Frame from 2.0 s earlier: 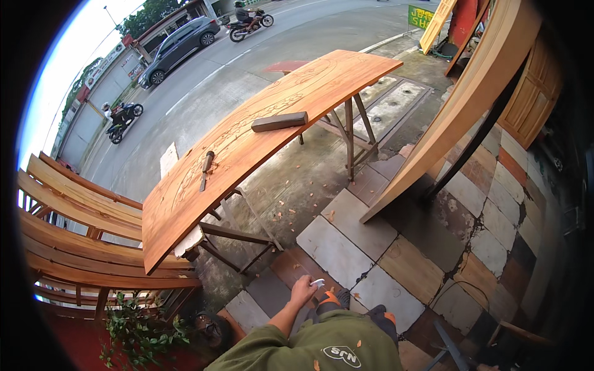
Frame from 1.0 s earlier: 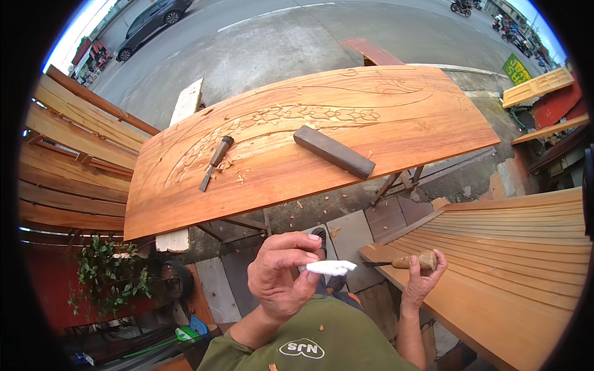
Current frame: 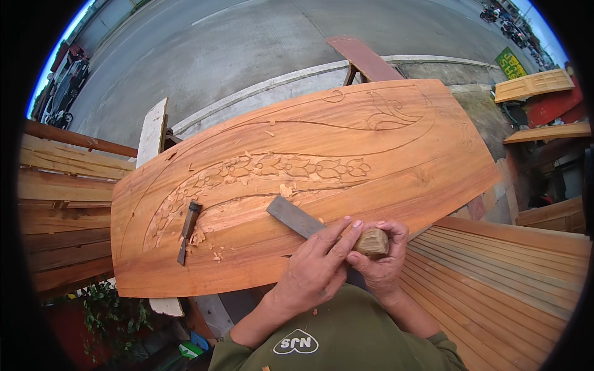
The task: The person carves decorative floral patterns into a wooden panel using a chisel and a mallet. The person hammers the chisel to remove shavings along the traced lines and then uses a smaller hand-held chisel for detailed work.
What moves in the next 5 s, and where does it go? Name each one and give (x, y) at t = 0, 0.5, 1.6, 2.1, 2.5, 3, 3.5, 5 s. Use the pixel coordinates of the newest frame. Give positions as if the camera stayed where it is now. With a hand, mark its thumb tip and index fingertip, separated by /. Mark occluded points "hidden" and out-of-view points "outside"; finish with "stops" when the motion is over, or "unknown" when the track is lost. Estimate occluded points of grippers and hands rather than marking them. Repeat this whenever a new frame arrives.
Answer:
dark wooden block mallet: (306, 226) (297, 227) (446, 160) (380, 102) (378, 97) (413, 99) (433, 151) (432, 156)
narrow chisel with light wooden handle: (370, 243) (253, 227) (380, 120) (378, 118) (373, 123) (319, 129) (240, 215) (242, 210)
wide chisel with black-wrapped handle: (188, 229) (188, 229) (188, 229) (188, 229) (188, 229) (188, 229) (188, 229) (339, 136)
left hand: (345, 263)/(358, 223) (259, 236)/(238, 217) (366, 99)/(365, 106) (384, 108)/(376, 111) (380, 111)/(373, 116) (311, 124)/(304, 129) (246, 198)/(226, 191) (319, 118)/(302, 110)
right hand: (346, 258)/(379, 225) (313, 259)/(308, 218) (441, 186)/(447, 166) (409, 107)/(394, 86) (405, 109)/(387, 86) (418, 122)/(416, 102) (431, 173)/(432, 153) (432, 171)/(429, 157)

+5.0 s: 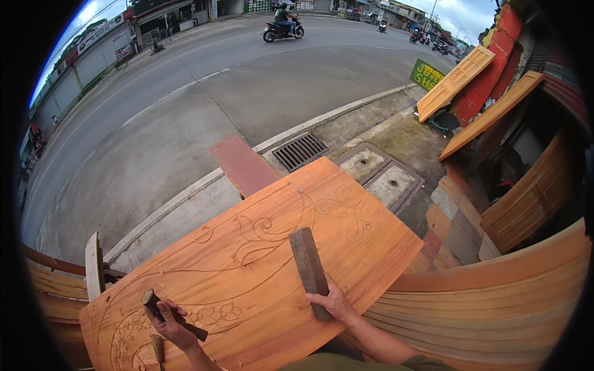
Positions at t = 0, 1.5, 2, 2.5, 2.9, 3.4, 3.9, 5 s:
dark wooden block mallet: (311, 272) (311, 248) (288, 219) (234, 233) (235, 233) (238, 189) (230, 240) (234, 240)
wide chisel with black-wrapped handle: (174, 315) (220, 272) (226, 267) (228, 268) (232, 269) (234, 269) (232, 273) (234, 276)
left hand: (156, 303)/(150, 291) (211, 257)/(215, 251) (225, 245)/(227, 249) (229, 244)/(231, 249) (232, 245)/(236, 251) (233, 246)/(236, 251) (234, 250)/(236, 254) (234, 254)/(237, 258)
right hand: (306, 297)/(308, 275) (312, 289)/(313, 266) (290, 262)/(293, 238) (261, 228)/(243, 204) (266, 230)/(237, 212) (253, 213)/(243, 184) (256, 225)/(234, 203) (265, 238)/(241, 216)

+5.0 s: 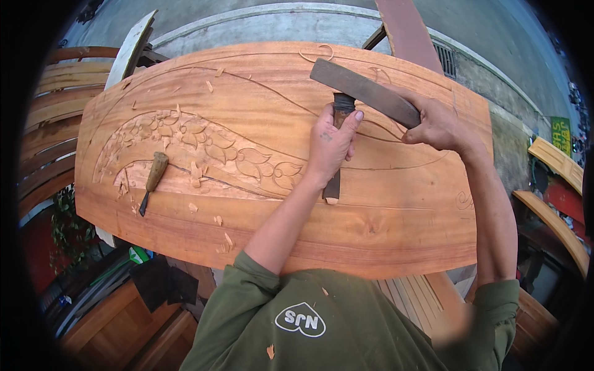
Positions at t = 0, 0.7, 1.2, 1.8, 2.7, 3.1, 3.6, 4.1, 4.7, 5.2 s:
dark wooden block mallet: (366, 92) (377, 79) (360, 93) (434, 78) (449, 49) (421, 52) (380, 81) (422, 40) (391, 115) (402, 220)
wide chisel with black-wrapped handle: (339, 139) (341, 140) (338, 142) (318, 134) (358, 130) (356, 132) (347, 139) (345, 140) (305, 167) (321, 201)
left hand: (362, 112)/(355, 116) (364, 113)/(356, 118) (362, 114)/(353, 119) (322, 90)/(329, 94) (383, 108)/(374, 108) (380, 107)/(372, 108) (369, 111)/(363, 112) (367, 111)/(360, 113) (307, 153)/(306, 143) (334, 204)/(330, 191)
right hand: (409, 125)/(398, 75) (414, 124)/(390, 68) (406, 133)/(388, 77) (421, 129)/(435, 79) (434, 77)/(447, 39) (423, 104)/(420, 57) (420, 116)/(399, 69) (416, 96)/(411, 42) (395, 180)/(412, 119) (385, 252)/(424, 227)

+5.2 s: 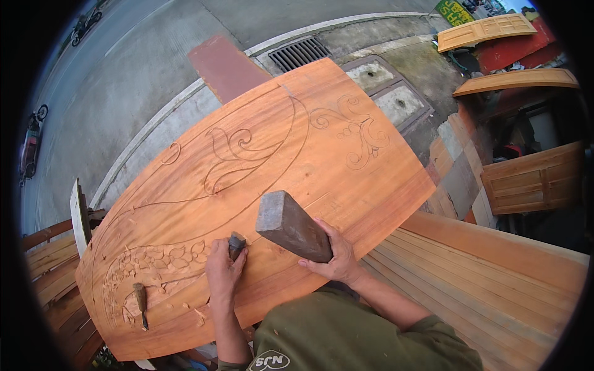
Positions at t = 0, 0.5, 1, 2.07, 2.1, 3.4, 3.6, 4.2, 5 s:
dark wooden block mallet: (293, 227) (291, 215) (301, 209) (339, 198) (339, 197) (346, 193) (349, 190) stops
wide chisel with black-wrapped handle: (232, 256) (229, 259) (231, 265) (235, 258) (235, 259) (245, 252) stops
left hand: (244, 251)/(233, 245) (237, 252)/(229, 248) (244, 255)/(234, 252) (248, 246)/(238, 242) (249, 247)/(239, 242) (255, 239)/(244, 233) (257, 239)/(246, 233) stops
right hand: (303, 260)/(318, 218) (301, 254)/(319, 220) (302, 251)/(319, 218) (318, 239)/(334, 218) (319, 239)/(334, 218) (328, 225)/(339, 213) (331, 224)/(342, 206) stops

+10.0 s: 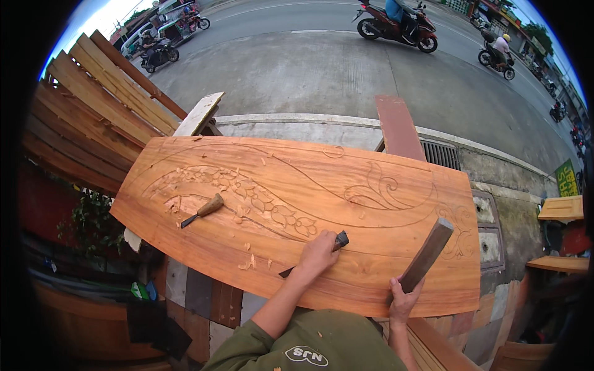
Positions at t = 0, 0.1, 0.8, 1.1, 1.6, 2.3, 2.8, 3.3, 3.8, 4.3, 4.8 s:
dark wooden block mallet: (424, 257) (425, 256) (427, 255) (430, 257) (430, 257) (426, 257) (429, 258) (427, 258) (436, 260) (441, 184) (385, 145)
wide chisel with black-wrapped handle: (319, 252) (319, 253) (319, 250) (320, 250) (321, 252) (317, 252) (319, 251) (318, 256) (326, 197) (347, 205) (352, 207)
left hand: (337, 249)/(332, 241) (337, 249)/(332, 242) (338, 248)/(331, 241) (339, 247)/(334, 240) (339, 249)/(334, 240) (335, 248)/(330, 240) (337, 248)/(330, 242) (335, 256)/(331, 247) (331, 168)/(335, 171) (356, 175)/(357, 186) (366, 185)/(363, 190)
right hand: (394, 280)/(410, 272) (395, 279)/(409, 272) (402, 275)/(414, 266) (405, 274)/(413, 268) (406, 274)/(414, 268) (402, 275)/(412, 267) (401, 275)/(409, 274) (399, 275)/(408, 272) (402, 280)/(414, 259) (415, 214)/(424, 201) (400, 176)/(395, 144)

